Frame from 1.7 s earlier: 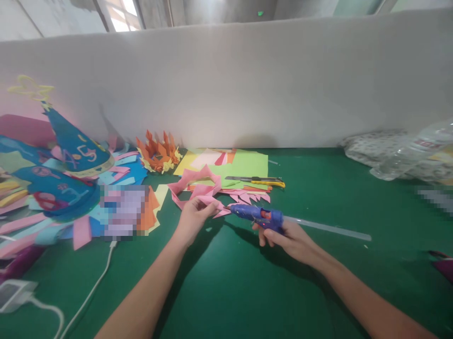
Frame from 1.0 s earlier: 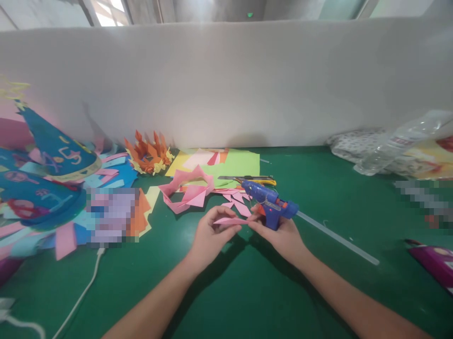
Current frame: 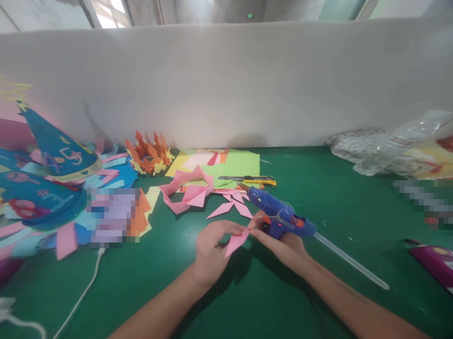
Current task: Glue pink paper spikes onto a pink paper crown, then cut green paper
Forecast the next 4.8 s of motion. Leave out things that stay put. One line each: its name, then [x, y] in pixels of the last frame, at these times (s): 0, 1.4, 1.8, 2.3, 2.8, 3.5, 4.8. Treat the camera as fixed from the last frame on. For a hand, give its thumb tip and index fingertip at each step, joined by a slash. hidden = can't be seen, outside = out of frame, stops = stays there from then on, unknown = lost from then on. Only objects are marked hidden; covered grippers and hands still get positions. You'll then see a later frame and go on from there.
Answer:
blue hot glue gun: [279, 213] [267, 201] [264, 203] [254, 220] [249, 222] [251, 223] [254, 223]
pink paper spike: [236, 242] [227, 218] [227, 213] [204, 202] [205, 203] [200, 201] [199, 198]
left hand: [242, 236]/[244, 236] [243, 224]/[240, 226] [236, 215]/[233, 215] [211, 201]/[208, 203] [212, 202]/[211, 205] [208, 200]/[205, 202] [203, 196]/[201, 197]
right hand: [251, 226]/[249, 226] [246, 223]/[249, 219] [246, 221]/[247, 215] [249, 232]/[249, 233] [246, 233]/[251, 238] [248, 232]/[252, 236] [251, 231]/[256, 233]

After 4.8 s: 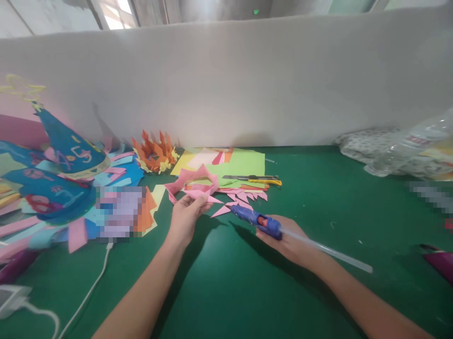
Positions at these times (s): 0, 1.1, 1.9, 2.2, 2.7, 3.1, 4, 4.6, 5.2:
blue hot glue gun: [260, 222] [298, 199] stops
pink paper crown: [192, 186] [192, 186] [201, 192] [203, 192] [204, 193] [204, 193] [201, 192] [202, 195] [203, 197]
pink paper spike: [204, 197] [172, 166] [197, 178] [201, 182] [204, 184] [205, 185] [205, 192] [202, 196] [201, 198]
left hand: [208, 195]/[206, 195] [177, 169]/[177, 168] [198, 182]/[200, 188] [201, 185]/[202, 191] [204, 187]/[204, 194] [205, 190]/[204, 195] [206, 198]/[206, 198] [205, 200]/[202, 201] [203, 203]/[202, 202]
right hand: [257, 230]/[261, 233] [234, 197]/[226, 192] [205, 198]/[211, 202] [205, 198]/[213, 201] [205, 198]/[212, 201] [206, 198]/[213, 201] [206, 200]/[212, 203] [207, 203]/[206, 205] [211, 206]/[209, 207]

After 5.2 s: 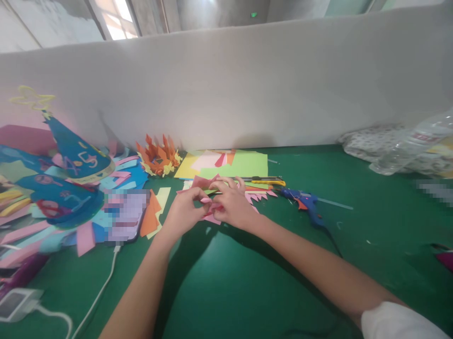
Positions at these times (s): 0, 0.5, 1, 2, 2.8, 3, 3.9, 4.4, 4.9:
pink paper crown: [207, 199] [207, 200] [203, 193] [204, 189] [202, 186] [203, 188] [203, 186] [206, 186] [209, 187]
pink paper spike: [206, 201] [204, 195] [192, 189] [192, 186] [190, 184] [192, 186] [193, 185] [196, 185] [198, 187]
pink paper diamond: [224, 214] [224, 214] [224, 214] [224, 214] [224, 214] [224, 214] [234, 237] stops
pink paper diamond: hidden hidden [251, 218] [251, 218] [251, 218] [251, 218] [256, 231] [265, 242] [274, 264]
narrow pink paper diamond: hidden hidden hidden hidden hidden hidden [245, 219] [251, 233] [253, 249]
pink paper diamond: hidden hidden [236, 196] [236, 196] [236, 196] [236, 196] [237, 196] [238, 198] [237, 214]
bunch of small pink paper pieces: [258, 197] [258, 197] [254, 197] [259, 205] [262, 217] [264, 217] hidden hidden hidden
left hand: [208, 205]/[206, 205] [205, 201]/[208, 200] [192, 193]/[196, 192] [196, 190]/[198, 189] [194, 190]/[196, 188] [195, 190]/[197, 189] [197, 190]/[198, 188] [202, 189]/[203, 187] [204, 190]/[204, 185]
right hand: [215, 208]/[214, 209] [210, 210]/[209, 204] [259, 195]/[247, 190] [262, 216]/[260, 201] [269, 213]/[260, 213] [271, 206]/[261, 206] [245, 205]/[233, 196] [249, 214]/[237, 203] [253, 223]/[239, 216]

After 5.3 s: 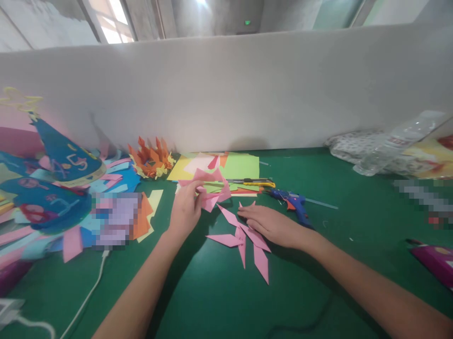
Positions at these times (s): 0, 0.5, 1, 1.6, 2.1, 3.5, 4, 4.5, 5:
blue hot glue gun: [292, 201] [292, 201] [292, 201] [292, 201] [290, 200] [262, 206] [259, 211] stops
pink paper crown: [205, 189] [205, 196] [204, 198] [201, 191] stops
small pink paper spike: hidden [252, 207] [252, 206] [242, 225] [235, 225] [220, 207] [221, 209] stops
left hand: [201, 194]/[204, 188] [198, 200]/[200, 190] [195, 204]/[197, 187] [243, 231]/[247, 227] [242, 231]/[236, 232] [220, 200]/[221, 203] [220, 202]/[220, 212] [220, 203]/[220, 215] [222, 204]/[220, 218]
right hand: [248, 220]/[237, 214] [269, 205]/[256, 205] [255, 202]/[256, 207] [245, 232]/[243, 230] [283, 199]/[292, 199] [264, 218]/[274, 229] [258, 222]/[264, 231] [258, 222]/[261, 230] [259, 223]/[260, 229]

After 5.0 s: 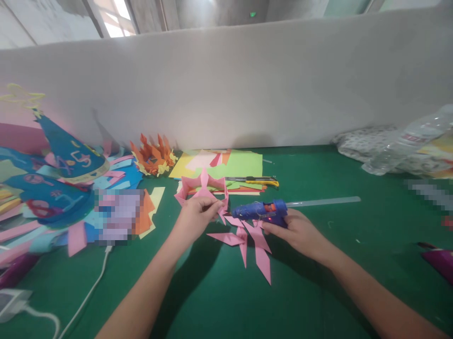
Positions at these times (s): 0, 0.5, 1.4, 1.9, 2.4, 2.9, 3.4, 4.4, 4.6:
blue hot glue gun: [262, 212] [264, 212] [266, 218] [278, 195] stops
pink paper spike: [205, 179] [205, 179] [205, 179] [205, 179] [205, 179] [202, 177] [200, 176] [196, 175] [195, 173]
small pink paper spike: [222, 211] [223, 211] [219, 205] [201, 184] [202, 183] [196, 183] [209, 184] [203, 184] [203, 183]
left hand: [224, 203]/[222, 216] [224, 202]/[223, 214] [222, 197]/[222, 203] [204, 184]/[206, 185] [202, 180]/[204, 179] [198, 180]/[202, 179] [207, 185]/[208, 180] [201, 203]/[201, 202] [206, 201]/[206, 198]
right hand: [261, 222]/[262, 229] [263, 223]/[264, 230] [263, 226]/[267, 230] [280, 201]/[287, 202] [244, 214]/[245, 198] [214, 204]/[217, 192] [214, 186]/[210, 184] [207, 188]/[205, 185] [207, 185]/[203, 184]

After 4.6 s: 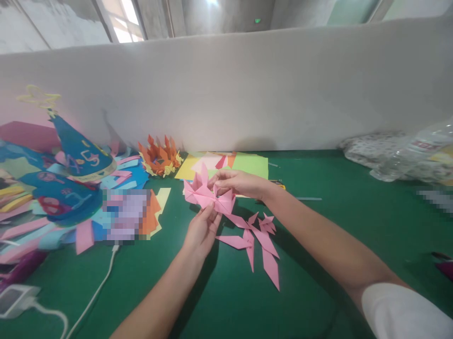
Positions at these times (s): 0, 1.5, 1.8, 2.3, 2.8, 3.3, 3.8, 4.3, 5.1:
pink paper spike: [205, 174] [213, 173] [214, 173] [215, 172] [215, 172] [220, 171] [221, 172] [220, 171] [212, 175]
small pink paper spike: [212, 185] [220, 184] [221, 183] [220, 184] [220, 188] [222, 188] [223, 190] [224, 189] [221, 185]
left hand: [213, 203]/[213, 200] [218, 203]/[215, 198] [218, 202]/[215, 200] [220, 201]/[214, 199] [220, 202]/[214, 200] [222, 203]/[216, 201] [223, 202]/[217, 197] [223, 202]/[215, 200] [217, 202]/[215, 199]
right hand: [216, 187]/[212, 185] [226, 191]/[227, 193] [226, 192]/[225, 195] [224, 192]/[221, 188] [229, 196]/[217, 190] [228, 194]/[221, 196] [229, 196]/[222, 195] [232, 202]/[235, 204] [227, 203]/[225, 200]

